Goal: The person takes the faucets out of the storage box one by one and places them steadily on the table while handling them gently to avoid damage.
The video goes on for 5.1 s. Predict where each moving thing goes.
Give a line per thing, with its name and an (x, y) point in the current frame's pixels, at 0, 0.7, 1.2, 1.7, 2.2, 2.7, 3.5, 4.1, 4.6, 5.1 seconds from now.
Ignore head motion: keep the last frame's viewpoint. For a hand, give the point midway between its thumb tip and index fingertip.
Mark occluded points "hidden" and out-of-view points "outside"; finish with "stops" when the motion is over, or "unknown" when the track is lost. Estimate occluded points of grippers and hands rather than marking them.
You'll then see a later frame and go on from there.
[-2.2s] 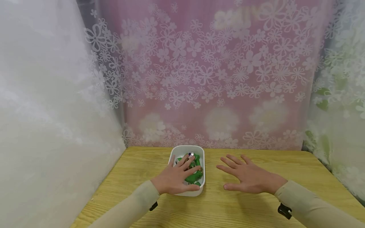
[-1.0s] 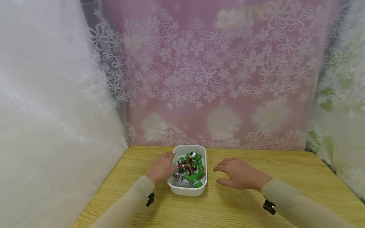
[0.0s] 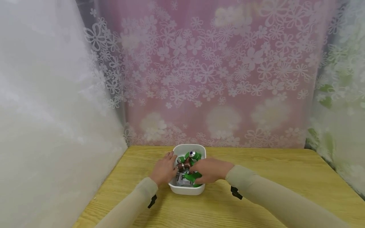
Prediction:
green faucet: (193, 177) (191, 178) (191, 175) (189, 173) (188, 166) (198, 158) (218, 153) (221, 159) (221, 164) (222, 166)
right hand: (195, 178) (195, 180) (193, 178) (192, 172) (191, 164) (200, 154) (220, 150) (223, 154) (224, 159) (225, 159)

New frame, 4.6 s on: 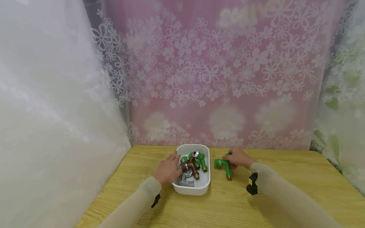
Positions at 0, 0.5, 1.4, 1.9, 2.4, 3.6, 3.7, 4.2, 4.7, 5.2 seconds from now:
right hand: (227, 159) (228, 160) (221, 159) (219, 159) (219, 158) (199, 151) (198, 152) (200, 153) (199, 151) (197, 147)

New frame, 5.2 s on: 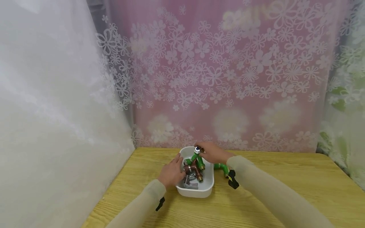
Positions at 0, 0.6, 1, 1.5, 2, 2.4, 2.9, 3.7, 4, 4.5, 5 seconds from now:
green faucet: (199, 157) (203, 155) (212, 156) (225, 157) (236, 162) (240, 165) stops
right hand: (199, 151) (204, 148) (212, 148) (224, 150) (231, 157) (234, 161) (234, 163) (234, 164) (234, 163) (237, 164) (239, 166)

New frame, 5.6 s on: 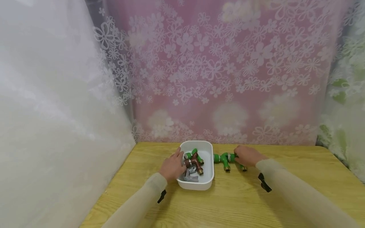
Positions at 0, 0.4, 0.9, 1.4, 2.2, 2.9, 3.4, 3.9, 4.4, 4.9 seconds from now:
brown faucet: (194, 162) (194, 162) (194, 162) (194, 162) (195, 164) (194, 164) (197, 164) (197, 162) (197, 157) (209, 152)
right hand: (238, 160) (232, 153) (216, 152) (204, 154) (196, 160) (198, 164) (199, 163) (199, 159) (199, 156) (211, 151)

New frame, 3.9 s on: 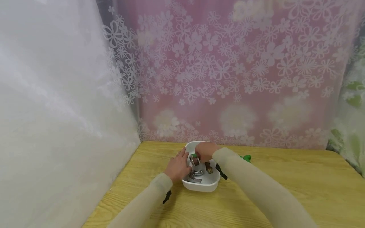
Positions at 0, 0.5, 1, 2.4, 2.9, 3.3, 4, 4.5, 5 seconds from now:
brown faucet: (203, 163) (203, 158) (216, 153) (261, 159) (264, 162) stops
right hand: (205, 160) (205, 158) (217, 153) (262, 159) (265, 162) stops

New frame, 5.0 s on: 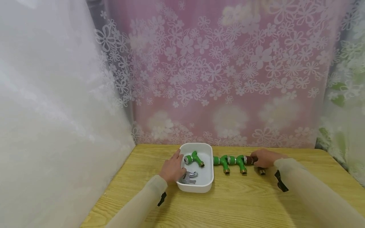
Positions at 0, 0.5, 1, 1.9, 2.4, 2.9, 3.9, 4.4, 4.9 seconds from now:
green faucet: (194, 158) (194, 158) (194, 158) (194, 158) (194, 160) (194, 160) (196, 161) (198, 155) (209, 149)
right hand: (255, 162) (248, 155) (223, 153) (197, 153) (193, 156) (194, 158) (198, 162) (199, 156) (210, 149)

